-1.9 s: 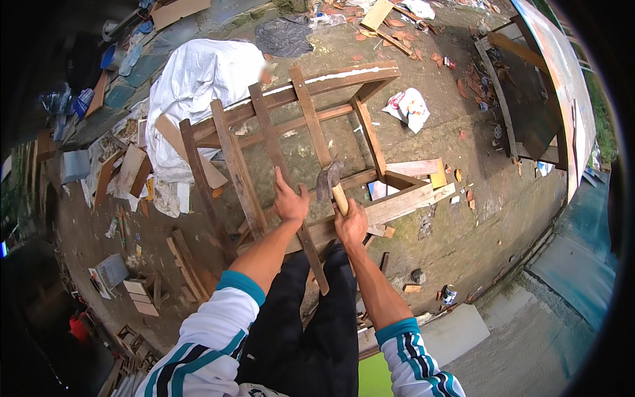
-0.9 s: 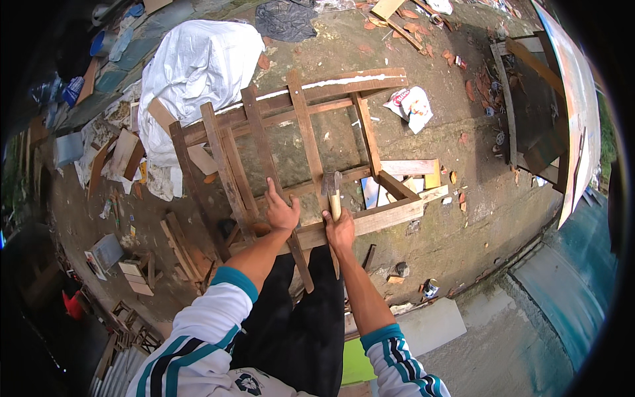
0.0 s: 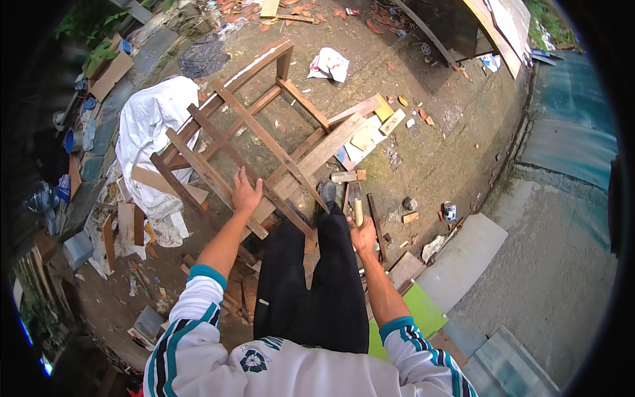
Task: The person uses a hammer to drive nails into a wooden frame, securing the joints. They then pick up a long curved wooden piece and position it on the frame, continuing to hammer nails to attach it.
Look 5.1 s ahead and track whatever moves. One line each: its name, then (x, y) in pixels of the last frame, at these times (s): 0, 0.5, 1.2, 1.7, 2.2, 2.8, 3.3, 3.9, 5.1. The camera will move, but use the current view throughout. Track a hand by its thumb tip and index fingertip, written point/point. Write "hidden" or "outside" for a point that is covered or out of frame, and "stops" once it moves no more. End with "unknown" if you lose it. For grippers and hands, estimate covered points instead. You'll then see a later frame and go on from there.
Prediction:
claw hammer with wooden handle: (357, 205) (387, 295) (337, 312) (341, 332) (323, 316) (312, 328) (305, 329) (287, 349) (307, 288)
left hand: (258, 180)/(240, 166) (263, 237)/(264, 238) (300, 231)/(291, 233) (338, 224)/(327, 226) (345, 241)/(333, 238) (345, 249)/(336, 251) (335, 253)/(326, 254) (310, 319)/(299, 317) (293, 297)/(284, 294)
right hand: (348, 218)/(358, 221) (371, 292)/(367, 296) (329, 301)/(324, 305) (332, 321)/(323, 322) (307, 303)/(295, 306) (295, 318)/(286, 321) (287, 325)/(282, 326) (280, 343)/(274, 340) (293, 289)/(294, 290)

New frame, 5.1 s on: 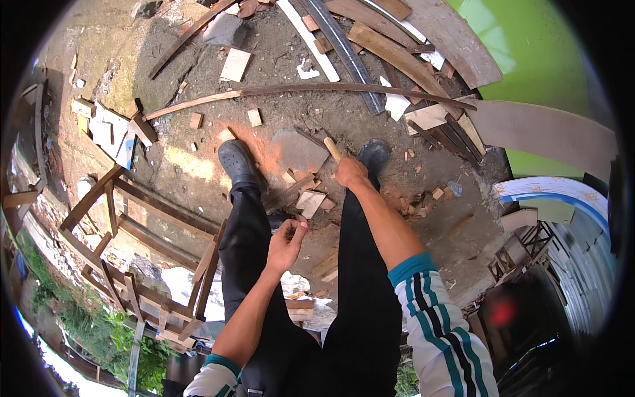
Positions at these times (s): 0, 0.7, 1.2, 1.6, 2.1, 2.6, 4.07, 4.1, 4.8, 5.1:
claw hammer with wooden handle: (330, 147) (333, 101) stops
long light-brown wooden strip: (308, 87) (303, 91) (300, 97) (322, 120) (311, 132) (297, 129) (302, 218) (302, 218) (303, 184) (309, 189)
left hand: (305, 224)/(303, 233) (316, 203)/(311, 207) (310, 194)/(306, 198) (258, 196)/(266, 195) (79, 310)/(89, 257) unknown
right hand: (337, 169)/(345, 162) (355, 93)/(356, 81) (360, 106)/(363, 93) (408, 153)/(417, 132) (526, 368)/(551, 370) unknown

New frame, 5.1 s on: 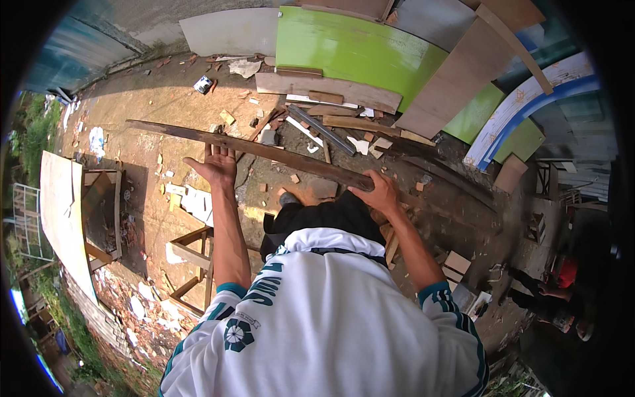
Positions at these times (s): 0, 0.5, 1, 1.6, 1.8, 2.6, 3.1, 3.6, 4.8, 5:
long light-brown wooden strip: (317, 168) (314, 179) (323, 202) (318, 219) (327, 217) (398, 210) (405, 193) (378, 178) (399, 166) (399, 166)
long dark wooden strip: (437, 171) (437, 171) (437, 171) (437, 171) (437, 171) (437, 171) (437, 171) (437, 171) (383, 172) (390, 168)
left hand: (181, 160)/(210, 136) (156, 155)/(182, 152) (208, 128)/(219, 140) (219, 139)/(228, 153) (220, 140)/(229, 154) (308, 138)/(315, 148) (358, 143)/(344, 154) (385, 190)/(379, 195) (394, 155)/(384, 138) (389, 160)/(374, 146)
right hand: (351, 189)/(364, 176) (347, 198)/(362, 187) (346, 226)/(365, 220) (341, 245)/(360, 248) (348, 240)/(367, 243) (423, 227)/(430, 222) (427, 207)/(434, 199) (398, 182)/(401, 177) (401, 164)/(401, 158) (403, 166)/(402, 154)

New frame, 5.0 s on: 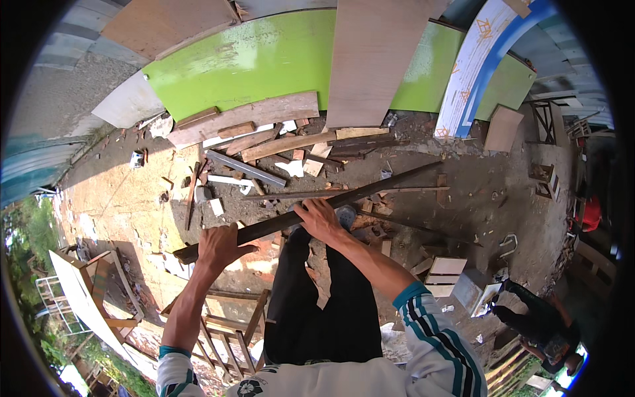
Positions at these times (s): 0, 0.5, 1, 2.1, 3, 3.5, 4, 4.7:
long dark wooden strip: (303, 214) (278, 234) (289, 239) (240, 258) (231, 276) (237, 282) (249, 273) (238, 272)
left hand: (254, 249)/(232, 237) (180, 316)/(171, 315) (196, 349)/(184, 346) (214, 363)/(194, 363) (198, 379)/(195, 370) (210, 376)/(207, 374) (217, 370)/(218, 375) (205, 376)/(207, 367)
right hand: (305, 220)/(299, 207) (357, 222)/(359, 186) (366, 211)/(370, 192) (203, 316)/(182, 330) (224, 335)/(219, 312) (237, 328)/(231, 298) (268, 284)/(262, 260) (282, 277)/(279, 253)

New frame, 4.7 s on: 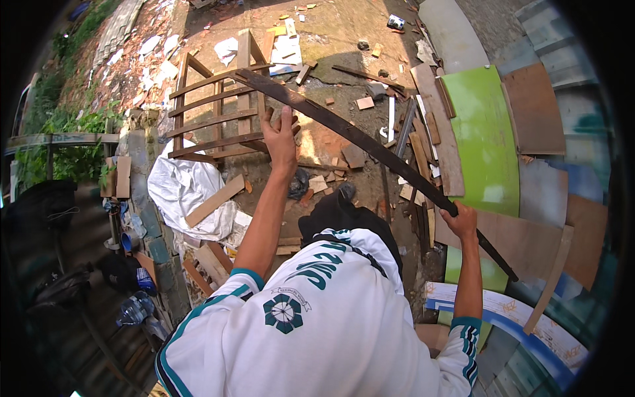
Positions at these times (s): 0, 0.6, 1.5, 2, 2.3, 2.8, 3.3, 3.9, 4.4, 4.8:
long dark wooden strip: (377, 150) (426, 163) (402, 205) (332, 269) (299, 289) (251, 307) (202, 262) (250, 207) (329, 185) (342, 174)
left hand: (285, 109)/(280, 109) (353, 55)/(353, 53) (377, 135)/(379, 123) (242, 307)/(242, 294) (243, 323)/(250, 320) (278, 311)/(282, 306) (204, 262)/(195, 252) (264, 209)/(250, 175) (321, 197)/(310, 180) (338, 183)/(325, 177)
right hand: (439, 212)/(453, 209) (435, 202)/(450, 201) (408, 254)/(420, 250) (369, 295)/(380, 285) (340, 310)/(349, 296) (288, 317)/(292, 302) (303, 293)/(311, 281) (340, 253)/(349, 247) (373, 190)/(377, 190) (378, 163)/(379, 159)

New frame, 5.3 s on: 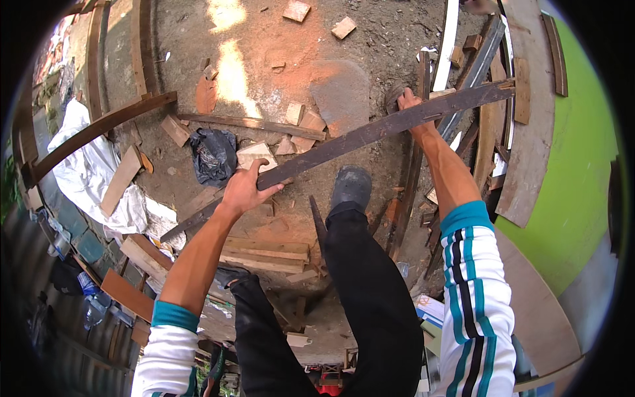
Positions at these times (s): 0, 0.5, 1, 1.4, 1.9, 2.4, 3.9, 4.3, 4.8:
claw hammer with wooden handle: (397, 100) (395, 132) (346, 339) (307, 340) (310, 326) (318, 311) (318, 306) (330, 301) (301, 288)
long dark wooden strip: (313, 158) (243, 189) (210, 326) (260, 302) (257, 268) (256, 250) (251, 255) (264, 246) (275, 245)
left hand: (279, 187)/(264, 163) (214, 218)/(198, 192) (218, 328)/(203, 298) (255, 305)/(246, 276) (263, 272)/(255, 245) (247, 254)/(237, 226) (276, 273)/(270, 256) (282, 260)/(280, 241) (284, 265)/(279, 236)
right hand: (402, 105)/(404, 103) (423, 106)/(420, 115) (365, 331)/(357, 334) (317, 330)/(315, 328) (307, 315)/(313, 311) (312, 306)/(323, 299) (317, 301)/(316, 300) (325, 295)/(326, 294) (301, 292)/(307, 287)

